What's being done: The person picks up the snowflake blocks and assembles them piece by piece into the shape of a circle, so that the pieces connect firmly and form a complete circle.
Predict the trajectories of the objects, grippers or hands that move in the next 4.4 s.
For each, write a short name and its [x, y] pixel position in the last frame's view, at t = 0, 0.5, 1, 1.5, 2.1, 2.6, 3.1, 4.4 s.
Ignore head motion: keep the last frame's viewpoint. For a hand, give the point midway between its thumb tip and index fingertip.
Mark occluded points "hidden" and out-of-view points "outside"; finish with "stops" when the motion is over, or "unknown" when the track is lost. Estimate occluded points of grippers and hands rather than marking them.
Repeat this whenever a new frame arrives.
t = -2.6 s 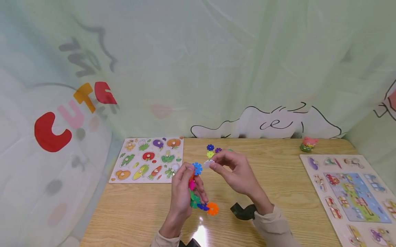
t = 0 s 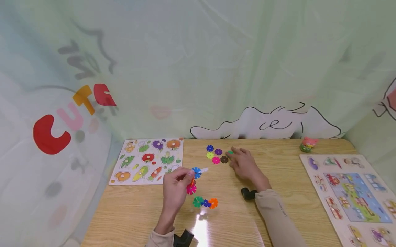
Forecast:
white snowflake block: [204, 170] [205, 172] [204, 170] [204, 170] [206, 174] [206, 176] [206, 176] [191, 175]
green snowflake block: [230, 152] [237, 162] [224, 158] [214, 166] [216, 170] [216, 174] [214, 174] [195, 167]
right hand: [237, 157] [243, 162] [234, 156] [224, 164] [225, 168] [224, 172] [223, 173] [238, 152]

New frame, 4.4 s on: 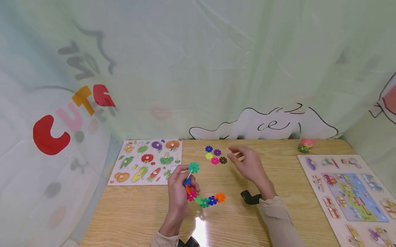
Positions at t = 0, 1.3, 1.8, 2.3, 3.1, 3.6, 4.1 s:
multicolored snowflake block chain: [193, 196] [193, 200] [192, 203] [193, 207] [197, 210] [193, 205] [195, 204]
green snowflake block: [194, 167] [191, 167] [189, 169] [192, 172] [198, 175] stops
brown snowflake block: [223, 160] [230, 170] [223, 158] [205, 167] [205, 173] stops
right hand: [237, 152] [238, 171] [232, 158] [216, 168] [216, 172] [216, 169] [224, 165]

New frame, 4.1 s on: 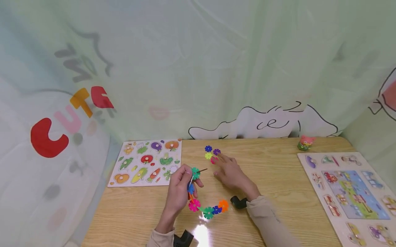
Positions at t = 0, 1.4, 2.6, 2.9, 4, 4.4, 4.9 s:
green snowflake block: [195, 174] [193, 176] [197, 181] [195, 182] [197, 184] [198, 185] [190, 183]
brown snowflake block: [203, 170] [200, 171] [203, 179] [200, 180] [202, 182] [202, 182] [200, 180]
pink snowflake block: [213, 160] [214, 163] [212, 176] [209, 178] [212, 175] [210, 177] [206, 175]
left hand: [201, 173] [201, 175] [204, 182] [203, 184] [204, 185] [206, 186] [205, 178]
right hand: [223, 164] [223, 161] [221, 174] [218, 177] [221, 173] [218, 175] [214, 173]

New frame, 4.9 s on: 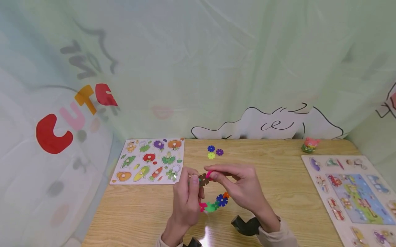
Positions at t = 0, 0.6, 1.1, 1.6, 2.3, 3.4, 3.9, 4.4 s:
multicolored snowflake block chain: [203, 207] [202, 205] [203, 206] [204, 207] [206, 210] [208, 214] [207, 216] [207, 219]
green snowflake block: [193, 183] [185, 181] [185, 181] [187, 183] [187, 185] [192, 187] stops
brown snowflake block: [203, 180] [187, 174] [186, 174] hidden hidden hidden hidden hidden
pink snowflake block: [210, 175] [192, 165] [190, 166] [192, 167] [190, 167] [195, 171] [197, 172] [198, 173]
yellow snowflake block: [211, 156] [211, 156] [210, 156] [220, 174] [218, 166] [207, 169] stops
left hand: [209, 178] [196, 171] [194, 171] [198, 170] [197, 171] [203, 172] stops
right hand: [218, 173] [236, 153] [221, 164] [228, 169] [227, 168] [218, 171] stops

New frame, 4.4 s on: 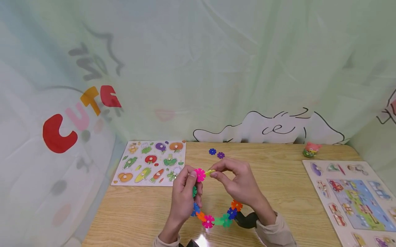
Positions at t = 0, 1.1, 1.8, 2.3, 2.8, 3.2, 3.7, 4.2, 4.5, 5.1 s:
multicolored snowflake block chain: [208, 221] [207, 220] [208, 216] [198, 206] [200, 212] [201, 212] [204, 212] stops
green snowflake block: [194, 191] [196, 192] [187, 187] [181, 184] [182, 189] [183, 189] [186, 190] hidden hidden hidden
pink snowflake block: [200, 175] [200, 176] [200, 176] [183, 169] [185, 174] [187, 176] [190, 177] [189, 179] stops
yellow snowflake block: [210, 172] [208, 174] [205, 175] [190, 165] [192, 171] [193, 171] [196, 171] [197, 175] [198, 176] [200, 178]
purple snowflake block: [221, 155] [221, 155] [221, 155] [221, 155] [220, 156] [231, 166] [232, 159] [212, 167] [209, 172] [210, 172]
left hand: [207, 174] [208, 175] [208, 176] [191, 168] [193, 173] [195, 173] [198, 174] [199, 178] [199, 180] [202, 182]
right hand: [220, 173] [220, 175] [217, 175] [237, 154] [227, 157] [235, 168] [238, 155] [223, 163] [221, 170] [220, 170]

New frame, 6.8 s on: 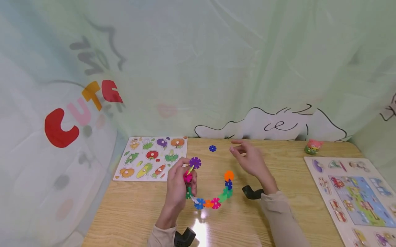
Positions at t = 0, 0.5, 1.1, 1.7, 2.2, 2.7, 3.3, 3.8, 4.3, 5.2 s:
multicolored snowflake block chain: [215, 203] [218, 202] [220, 204] [222, 206] [223, 206] [223, 209] [223, 211] [223, 209] [224, 210] [227, 202]
white snowflake block: [194, 200] [195, 200] [197, 201] [199, 203] [201, 205] [201, 207] [201, 209] [200, 207] [202, 208] [203, 204]
green snowflake block: [189, 194] [188, 194] [191, 195] [193, 196] stops
pink snowflake block: [187, 178] [187, 177] [190, 179] [193, 180] [194, 181] [196, 183] [194, 184] [195, 182] [196, 184] [191, 182]
yellow snowflake block: [190, 170] [188, 168] [192, 170] [195, 171] [197, 172] [198, 174] [197, 174] [196, 173] [199, 174] [191, 172]
purple snowflake block: [195, 163] [193, 161] [197, 162] [199, 164] [200, 165] [202, 167] [201, 168] [200, 167] [202, 168] [195, 164]
dark blue snowflake block: [212, 148] [214, 150] [227, 165] [230, 148] [216, 161] [212, 165] [210, 165] [211, 164] [211, 166] [204, 161]
left hand: [199, 166] [198, 164] [202, 165] [205, 166] [206, 167] [208, 169] [208, 169] [206, 169] [209, 169] [202, 167]
right hand: [238, 146] [223, 156] [234, 166] [239, 150] [227, 163] [223, 167] [220, 166] [222, 166] [223, 168] [250, 152]

